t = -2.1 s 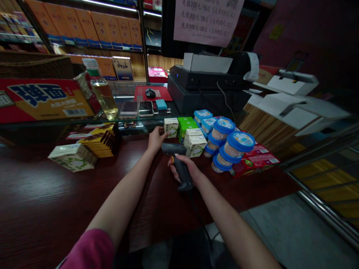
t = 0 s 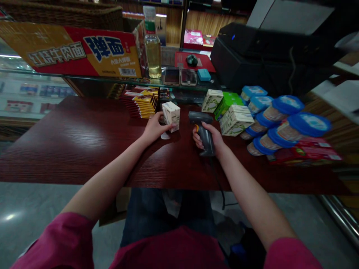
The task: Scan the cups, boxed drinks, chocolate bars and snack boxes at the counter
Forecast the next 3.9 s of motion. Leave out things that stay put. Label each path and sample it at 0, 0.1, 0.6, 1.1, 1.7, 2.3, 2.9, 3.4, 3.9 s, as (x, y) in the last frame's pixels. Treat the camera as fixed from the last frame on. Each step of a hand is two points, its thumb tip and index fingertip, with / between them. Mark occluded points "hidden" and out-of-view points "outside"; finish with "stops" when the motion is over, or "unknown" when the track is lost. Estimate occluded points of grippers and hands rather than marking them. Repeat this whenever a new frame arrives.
black handheld barcode scanner: (204, 130) (203, 131) (199, 133) (204, 130) (227, 143) (226, 142) (222, 142) (182, 129) (190, 131)
white drink carton: (171, 117) (170, 111) (171, 111) (177, 116) (192, 115) (214, 106) stops
yellow and brown chocolate bar: hidden hidden hidden hidden hidden hidden hidden (137, 96) (154, 114)
left hand: (174, 125)/(168, 116) (175, 116)/(169, 114) (175, 113)/(169, 114) (178, 122)/(175, 109) (190, 122)/(188, 114) (208, 111)/(204, 105) (176, 124)/(176, 117) (130, 105)/(125, 94) (140, 111)/(140, 111)
right hand: (199, 120)/(194, 131) (197, 122)/(193, 132) (193, 124)/(190, 133) (200, 121)/(195, 131) (224, 134)/(214, 142) (225, 132)/(215, 141) (218, 133)/(210, 141) (177, 119)/(174, 129) (184, 126)/(179, 133)

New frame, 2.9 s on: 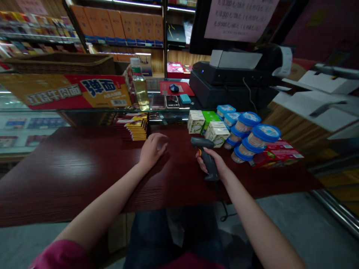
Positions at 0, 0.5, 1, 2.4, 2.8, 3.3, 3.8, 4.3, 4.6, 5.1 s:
black handheld barcode scanner: (206, 155) (171, 147) (176, 149) (204, 155) (202, 155) (204, 153) (185, 146) (181, 152) (178, 154) (176, 154)
yellow and brown chocolate bar: hidden (128, 123) (144, 137) (169, 148) (178, 132) (180, 125) (174, 127) stops
yellow and brown chocolate bar: hidden hidden hidden hidden hidden hidden (132, 123) (153, 135) (159, 143) (158, 144)
left hand: (165, 143)/(165, 137) (122, 131)/(117, 122) (132, 136)/(132, 136) (164, 159)/(169, 149) (182, 143)/(177, 132) (185, 134)/(180, 124) (128, 133)/(124, 119) (142, 136)/(141, 135) (153, 142)/(152, 141) (152, 142)/(152, 142)
right hand: (202, 148)/(196, 155) (165, 139)/(164, 148) (171, 145)/(168, 152) (201, 148)/(196, 157) (199, 147)/(194, 156) (199, 146)/(194, 155) (181, 139)/(178, 147) (184, 149)/(171, 153) (178, 154)/(171, 156) (178, 153)/(171, 156)

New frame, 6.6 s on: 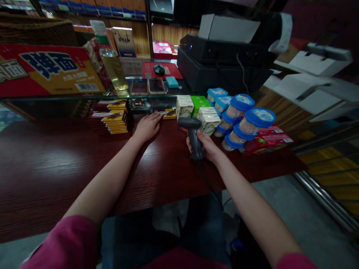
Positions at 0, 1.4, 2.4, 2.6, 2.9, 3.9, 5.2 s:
black handheld barcode scanner: (192, 134) (176, 152) (189, 138) (191, 137) (186, 140) (182, 148) (177, 148)
yellow and brown chocolate bar: hidden (150, 138) (164, 112) (166, 113) (166, 111) hidden hidden
yellow and brown chocolate bar: hidden hidden hidden hidden hidden (116, 120) (153, 135)
left hand: (159, 124)/(164, 115) (143, 138)/(144, 136) (153, 116)/(158, 112) (157, 118)/(163, 114) (157, 119)/(163, 114) (107, 129)/(110, 120) (142, 136)/(145, 134)
right hand: (197, 131)/(185, 133) (185, 156)/(170, 154) (197, 138)/(183, 136) (199, 137)/(184, 136) (193, 139)/(180, 139) (190, 151)/(176, 148) (183, 153)/(171, 150)

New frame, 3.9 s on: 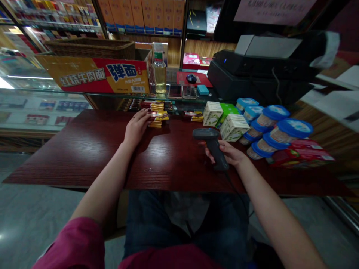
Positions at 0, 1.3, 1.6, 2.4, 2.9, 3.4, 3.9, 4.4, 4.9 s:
black handheld barcode scanner: (212, 145) (207, 144) (214, 139) (213, 138) (203, 139) (196, 139) (192, 142) (199, 139) (214, 136)
yellow and brown chocolate bar: (158, 115) (184, 131) (193, 112) (196, 111) hidden hidden hidden hidden hidden
yellow and brown chocolate bar: hidden hidden hidden hidden (150, 115) (161, 119) (171, 132) (172, 126) (194, 110)
left hand: (150, 121)/(153, 114) (176, 130)/(177, 130) (181, 117)/(184, 113) (187, 119)/(194, 113) (140, 122)/(144, 109) (150, 122)/(153, 117) (164, 130)/(164, 128) (165, 125)/(166, 121) (185, 116)/(189, 113)
right hand: (220, 148)/(205, 145) (214, 148)/(201, 145) (220, 141)/(207, 140) (219, 139)/(205, 137) (209, 139)/(196, 138) (202, 142)/(189, 140) (196, 145)/(184, 143) (205, 139)/(193, 137) (220, 134)/(207, 136)

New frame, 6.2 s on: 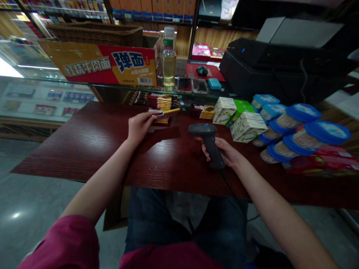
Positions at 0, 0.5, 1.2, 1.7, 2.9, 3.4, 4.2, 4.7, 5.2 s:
black handheld barcode scanner: (208, 142) (205, 142) (210, 140) (225, 134) (212, 141) (211, 143) (208, 143) (230, 129) (226, 129)
yellow and brown chocolate bar: (167, 113) (182, 132) (184, 127) (209, 105) hidden hidden hidden hidden hidden
yellow and brown chocolate bar: hidden hidden hidden hidden (158, 114) (183, 133) (183, 132) (202, 103) (207, 104)
left hand: (157, 117)/(159, 113) (176, 127)/(176, 128) (176, 126)/(176, 125) (196, 108)/(200, 104) (151, 120)/(154, 113) (175, 127)/(175, 128) (176, 128)/(176, 128) (190, 105)/(193, 102) (195, 110)/(201, 106)
right hand: (215, 142)/(201, 140) (211, 144)/(197, 143) (216, 141)/(201, 140) (231, 131)/(216, 133) (218, 140)/(204, 141) (219, 144)/(202, 143) (215, 143)/(199, 143) (234, 126)/(221, 126) (230, 125)/(217, 125)

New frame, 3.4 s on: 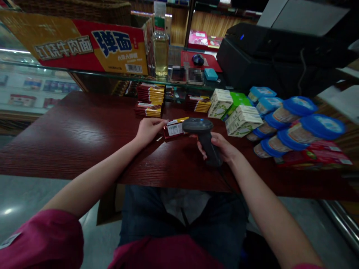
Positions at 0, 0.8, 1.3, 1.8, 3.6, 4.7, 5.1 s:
black handheld barcode scanner: (204, 137) (201, 138) (225, 123) (221, 123) (199, 140) (220, 123) (215, 128)
yellow and brown chocolate bar: (176, 127) (176, 127) (196, 94) (202, 96) hidden hidden hidden
left hand: (167, 120)/(167, 122) (168, 122)/(168, 122) (183, 97)/(186, 94) (189, 102)/(195, 98) unknown
right hand: (212, 139)/(196, 138) (208, 138)/(192, 138) (229, 120)/(216, 120) (225, 119)/(212, 119) (207, 140)/(192, 141) (225, 118)/(213, 118) (222, 124)/(206, 124)

